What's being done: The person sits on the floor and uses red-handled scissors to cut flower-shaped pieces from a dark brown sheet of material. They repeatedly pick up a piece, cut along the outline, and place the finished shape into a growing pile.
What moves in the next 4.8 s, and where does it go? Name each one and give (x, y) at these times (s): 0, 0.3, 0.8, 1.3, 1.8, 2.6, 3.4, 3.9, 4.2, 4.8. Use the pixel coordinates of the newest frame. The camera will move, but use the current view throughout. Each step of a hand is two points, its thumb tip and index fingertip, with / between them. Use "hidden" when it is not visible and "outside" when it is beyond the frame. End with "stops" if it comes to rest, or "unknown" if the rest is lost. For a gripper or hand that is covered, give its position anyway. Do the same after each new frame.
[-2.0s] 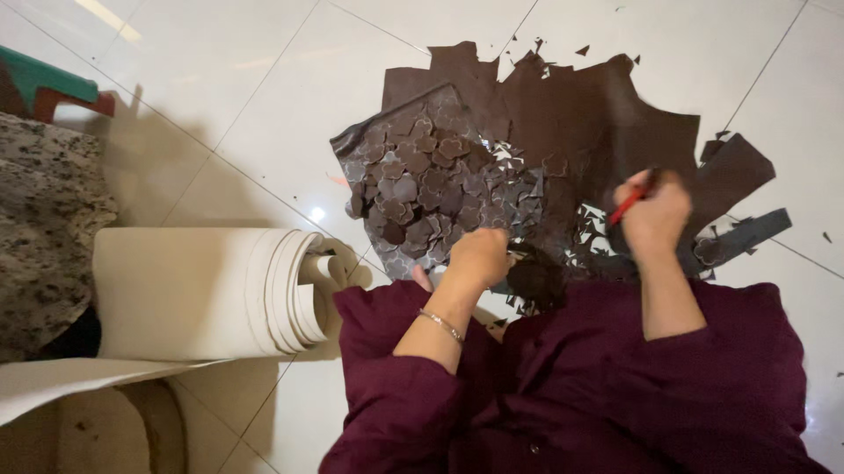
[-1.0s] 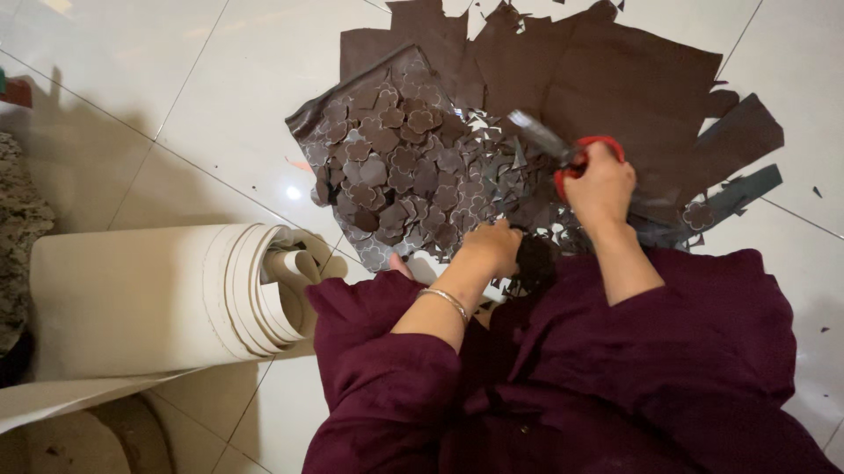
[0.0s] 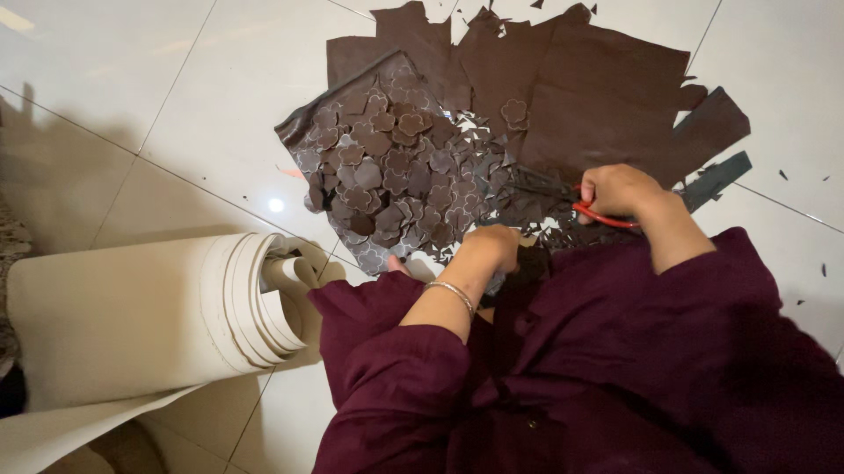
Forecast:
red-handled scissors: (572, 200) (559, 209) (531, 216) (531, 216) (531, 216) (531, 216) (531, 216) (531, 216) (564, 218) (553, 213)
brown leather flower piece: (680, 202) (680, 202) (672, 207) (651, 169) (604, 167) (529, 163) (529, 175) (531, 158) (525, 151) (502, 147)
brown leather flower piece: (514, 113) (514, 113) (514, 113) (514, 113) (499, 124) (518, 167) (524, 173) (526, 137) (524, 130) hidden
left hand: (514, 270)/(510, 246) (514, 263)/(512, 238) (513, 256)/(514, 229) (513, 250)/(516, 226) (507, 247)/(514, 221) (489, 216)/(487, 206) (534, 178)/(519, 168) (512, 153)/(513, 148) (509, 150)/(509, 143) (498, 157)/(499, 129)
right hand: (580, 223)/(593, 203) (617, 201)/(608, 185) (658, 223)/(683, 183) (644, 181)/(643, 158) (506, 131)/(503, 112) (534, 181)/(533, 152) (531, 185)/(533, 173) (554, 186)/(552, 173) (571, 242)/(583, 198) (555, 237)/(569, 193)

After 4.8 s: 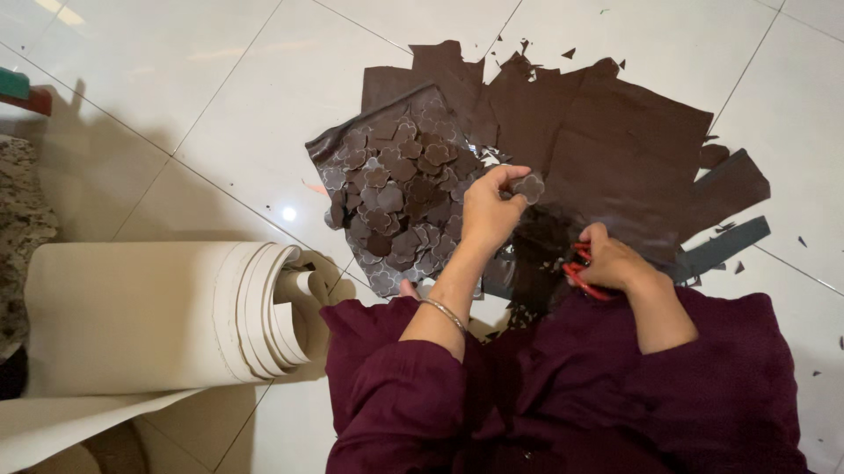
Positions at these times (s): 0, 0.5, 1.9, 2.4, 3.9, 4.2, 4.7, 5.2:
red-handled scissors: (575, 261) (578, 206) (536, 209) (531, 209) (521, 213) stops
brown leather flower piece: (527, 188) (500, 160) (530, 172) stops
left hand: (522, 197)/(524, 170) (504, 162)/(497, 155) (535, 181)/(524, 164) (530, 178)/(521, 160) (532, 185)/(523, 160) (531, 184)/(525, 158) (529, 181)/(523, 164) (527, 178)/(526, 169)
right hand: (569, 279)/(586, 237) (574, 220)/(563, 203) (556, 231)/(544, 206) (560, 229)/(543, 208) (555, 227)/(541, 220) (556, 225)/(536, 217) (564, 219)/(540, 208) (565, 237)/(535, 201)

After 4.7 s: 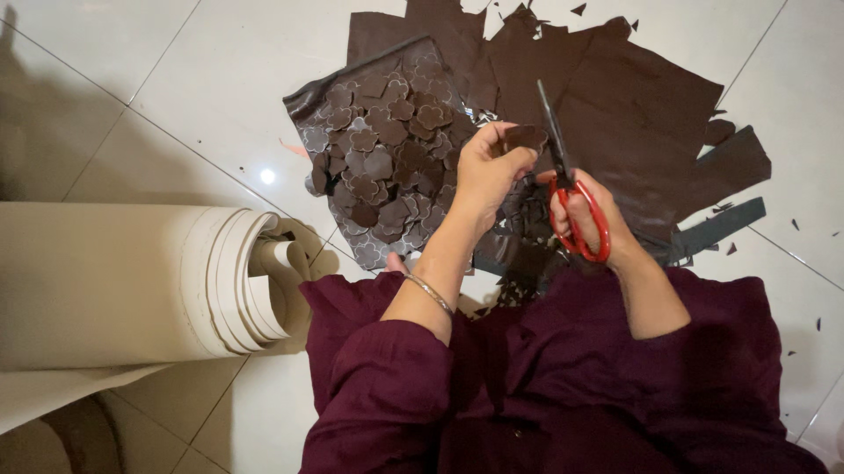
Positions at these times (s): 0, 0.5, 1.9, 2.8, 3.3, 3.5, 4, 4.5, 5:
red-handled scissors: (566, 182) (557, 188) (562, 187) (568, 183) (546, 192) (546, 193) (565, 175) (555, 184) (551, 182)
left hand: (533, 150)/(528, 131) (532, 147)/(531, 136) (538, 148)/(539, 139) (534, 149)/(535, 139) (538, 144)/(537, 145) (541, 147)/(541, 145) (523, 141)/(521, 139) (530, 144)/(527, 144) (531, 145)/(527, 144)
right hand: (571, 195)/(542, 181) (573, 214)/(538, 173) (576, 211)/(541, 189) (551, 196)/(552, 185) (532, 204)/(549, 190) (533, 207)/(534, 210) (565, 190)/(538, 187) (568, 206)/(528, 195) (571, 206)/(530, 198)

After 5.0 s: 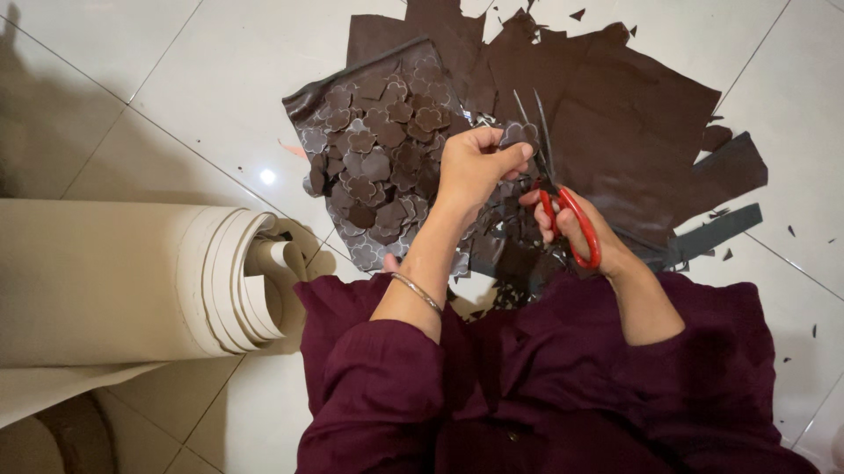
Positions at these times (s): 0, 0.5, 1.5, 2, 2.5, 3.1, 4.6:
red-handled scissors: (547, 186) (551, 187) (558, 185) (559, 187) (573, 171) (561, 180) (561, 179)
left hand: (527, 148)/(523, 147) (529, 147)/(526, 147) (526, 146)/(523, 147) (523, 150)/(523, 148) (512, 146)/(520, 138) (521, 158)/(528, 134) (529, 152)/(531, 129)
right hand: (566, 210)/(526, 202) (576, 211)/(531, 210) (592, 208)/(546, 221) (600, 208)/(555, 228) (600, 194)/(543, 198) (578, 211)/(533, 194) (593, 210)/(539, 209)

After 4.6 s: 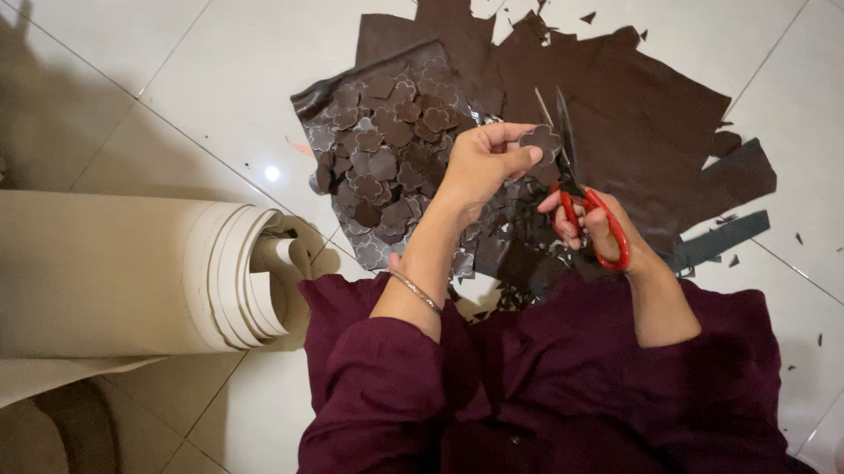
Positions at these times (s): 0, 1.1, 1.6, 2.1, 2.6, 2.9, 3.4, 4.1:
red-handled scissors: (570, 182) (575, 190) (597, 169) (605, 165) (597, 166) (615, 156) (599, 163) (608, 163)
brown leather flower piece: (539, 145) (534, 149) (403, 103) hidden hidden hidden hidden hidden
small brown leather flower cutout: hidden hidden hidden hidden (511, 165) (565, 183) (566, 191) (570, 181)
left hand: (538, 154)/(540, 132) (531, 158)/(532, 136) (428, 147)/(420, 117) (491, 203)/(501, 165) (517, 198)/(527, 176) (559, 188)/(563, 176) (495, 215)/(501, 193) (554, 178)/(538, 176)
right hand: (602, 214)/(546, 212) (613, 210)/(571, 231) (616, 173)/(577, 205) (618, 170)/(579, 198) (605, 170)/(573, 198) (581, 177)/(589, 182) (578, 190)/(586, 185) (573, 188)/(581, 178)

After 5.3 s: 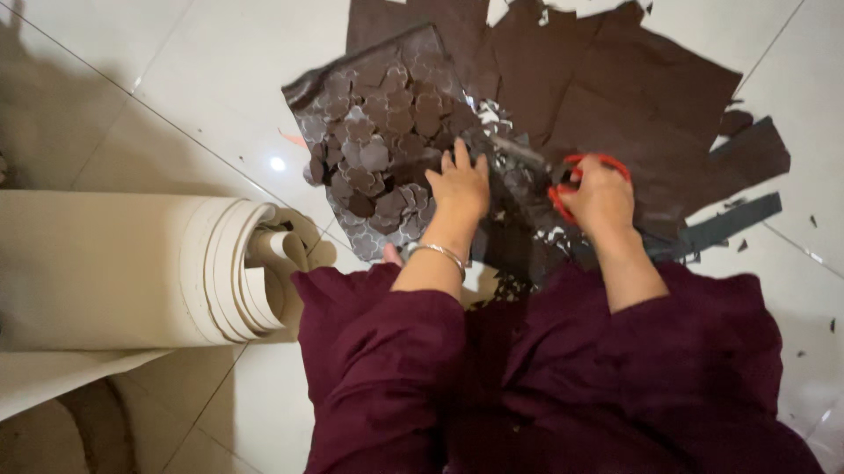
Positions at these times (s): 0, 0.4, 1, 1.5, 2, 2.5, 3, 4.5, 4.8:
red-handled scissors: (554, 171) (689, 114) (633, 135) (622, 163) (571, 158) (553, 150) (537, 165) (664, 120) (734, 112)
brown leather sheet with flower outlines: (646, 118) (640, 122) (544, 159) (547, 150) (538, 143) (539, 127) (535, 129) (530, 110) (516, 54)
left hand: (477, 187)/(482, 152) (520, 228)/(525, 212) (511, 261)/(523, 235) (546, 199)/(541, 161) (475, 173)/(469, 118) (466, 164)/(456, 115) (470, 156)/(463, 134) (515, 140)/(525, 122) (513, 104)/(517, 73)
right hand: (558, 188)/(581, 174) (639, 127)/(660, 105) (629, 166)/(651, 164) (621, 177)/(635, 188) (560, 162)/(588, 156) (542, 169)/(565, 151) (519, 188)/(552, 166) (613, 142)/(645, 120) (691, 142)/(704, 135)

